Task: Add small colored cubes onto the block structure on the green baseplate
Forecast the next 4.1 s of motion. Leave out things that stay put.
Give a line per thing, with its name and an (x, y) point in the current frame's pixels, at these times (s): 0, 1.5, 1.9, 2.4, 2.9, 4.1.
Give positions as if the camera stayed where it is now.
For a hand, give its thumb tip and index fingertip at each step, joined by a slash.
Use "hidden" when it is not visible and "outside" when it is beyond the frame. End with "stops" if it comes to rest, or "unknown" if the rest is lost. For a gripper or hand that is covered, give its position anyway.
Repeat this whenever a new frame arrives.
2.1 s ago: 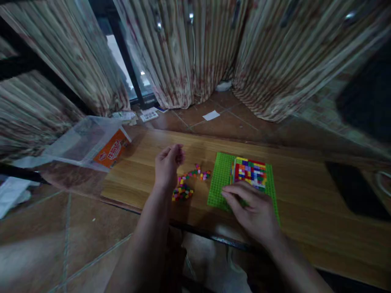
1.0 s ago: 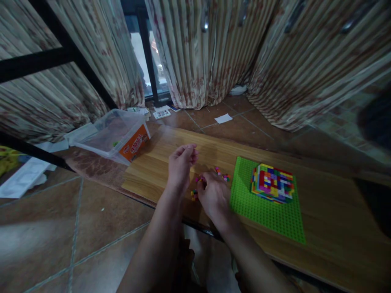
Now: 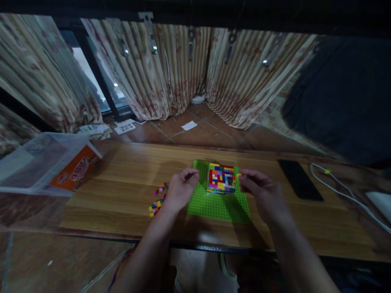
left hand: (199, 175)/(201, 174) (209, 178)/(211, 179) (210, 180)/(212, 181) (208, 178)/(210, 179) (170, 158)/(171, 161) (148, 160)/(150, 164)
right hand: (238, 176)/(238, 173) (230, 178)/(235, 172) (228, 177)/(229, 174) (244, 172)/(239, 175) (206, 198)/(201, 194) (160, 213)/(151, 212)

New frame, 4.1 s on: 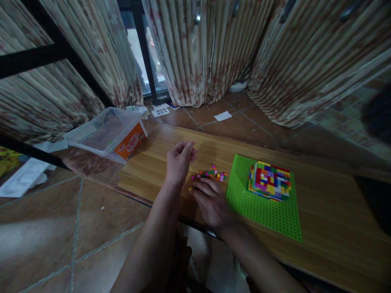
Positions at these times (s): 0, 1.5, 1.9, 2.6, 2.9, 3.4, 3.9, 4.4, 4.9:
small yellow cube: hidden (206, 187) (216, 176) (239, 173) (244, 176) (215, 170) hidden hidden hidden
small orange cube: hidden hidden hidden hidden hidden hidden hidden (240, 186) (301, 186)
left hand: (195, 143)/(195, 147) (202, 149)/(202, 151) (219, 159)/(217, 161) (245, 178)/(241, 175) (254, 181)/(246, 178) (218, 173)/(217, 172) (207, 180)/(214, 182) (216, 173)/(219, 174) (238, 176)/(244, 177)
right hand: (196, 196)/(188, 193) (211, 189)/(207, 184) (220, 182)/(217, 178) (243, 176)/(241, 174) (248, 177)/(244, 177) (228, 189)/(223, 192) (223, 191)/(217, 187) (245, 187)/(236, 185) (308, 187)/(303, 180)

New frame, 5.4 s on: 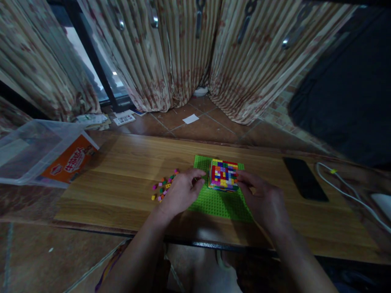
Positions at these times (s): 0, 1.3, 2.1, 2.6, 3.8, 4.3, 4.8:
small orange cube: hidden hidden hidden (186, 204) (195, 195) (239, 174) (241, 180)
left hand: (203, 181)/(208, 177) (201, 181)/(206, 180) (189, 173)/(196, 171) (175, 164)/(179, 161) (202, 192)/(196, 196) (189, 169)/(188, 175) (192, 168)/(189, 171)
right hand: (240, 183)/(234, 174) (236, 178)/(237, 175) (256, 168)/(253, 171) (188, 204)/(184, 200) (198, 197)/(191, 189) (245, 175)/(243, 172) (244, 181)/(240, 181)

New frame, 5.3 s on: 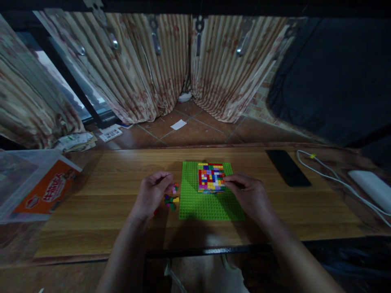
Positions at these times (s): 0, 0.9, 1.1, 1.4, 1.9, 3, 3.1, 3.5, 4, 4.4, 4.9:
small white cube: hidden hidden hidden hidden (193, 193) (229, 182) (228, 184) (225, 182) (223, 185) stops
left hand: (176, 177)/(175, 180) (177, 176)/(175, 180) (179, 177)/(177, 182) (181, 178)/(182, 180) (195, 190)/(196, 185) (193, 186)/(194, 183) stops
right hand: (226, 182)/(222, 182) (223, 177)/(224, 178) (222, 177)/(224, 178) (226, 174)/(227, 178) (199, 194)/(195, 186) (232, 183)/(230, 182) (231, 185)/(228, 184) (227, 184)/(226, 186) (223, 189)/(224, 187) stops

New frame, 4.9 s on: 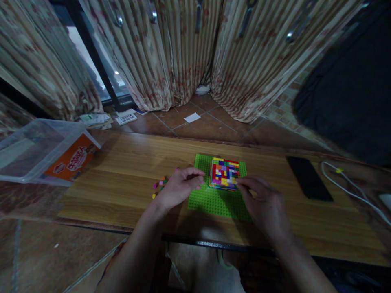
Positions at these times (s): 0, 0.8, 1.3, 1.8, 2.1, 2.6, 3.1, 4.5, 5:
right hand: (240, 185)/(235, 184) (237, 186)/(236, 180) (238, 184)/(238, 184) (237, 186)/(237, 186) (237, 185)/(237, 186) (235, 186)/(238, 187) (238, 186)/(240, 188) (242, 184)/(237, 182) (240, 176)/(241, 174)

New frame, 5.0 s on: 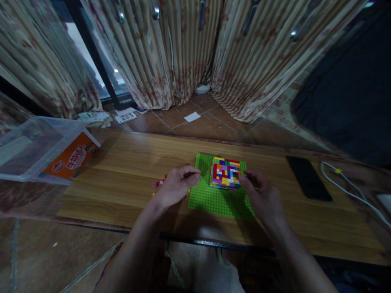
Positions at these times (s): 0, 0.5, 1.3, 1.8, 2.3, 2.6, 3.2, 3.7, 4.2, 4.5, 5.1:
small yellow brick: hidden hidden hidden (185, 191) (186, 190) (186, 190) (188, 192) (246, 183) (241, 182) stops
left hand: (201, 177)/(202, 176) (201, 177)/(202, 176) (200, 177)/(201, 175) (183, 160)/(183, 159) (177, 163)/(180, 161) (179, 165)/(181, 163) (185, 165)/(186, 164) (188, 166)/(189, 165) (205, 174)/(206, 173) (210, 178)/(212, 177) (211, 179)/(214, 178)
right hand: (241, 176)/(242, 173) (236, 178)/(237, 176) (238, 176)/(237, 177) (206, 194)/(200, 192) (189, 193)/(185, 188) (190, 190)/(187, 191) (195, 193)/(188, 189) (246, 183)/(244, 180) (241, 182)/(240, 182) (239, 180)/(240, 182) (241, 179)/(241, 181)

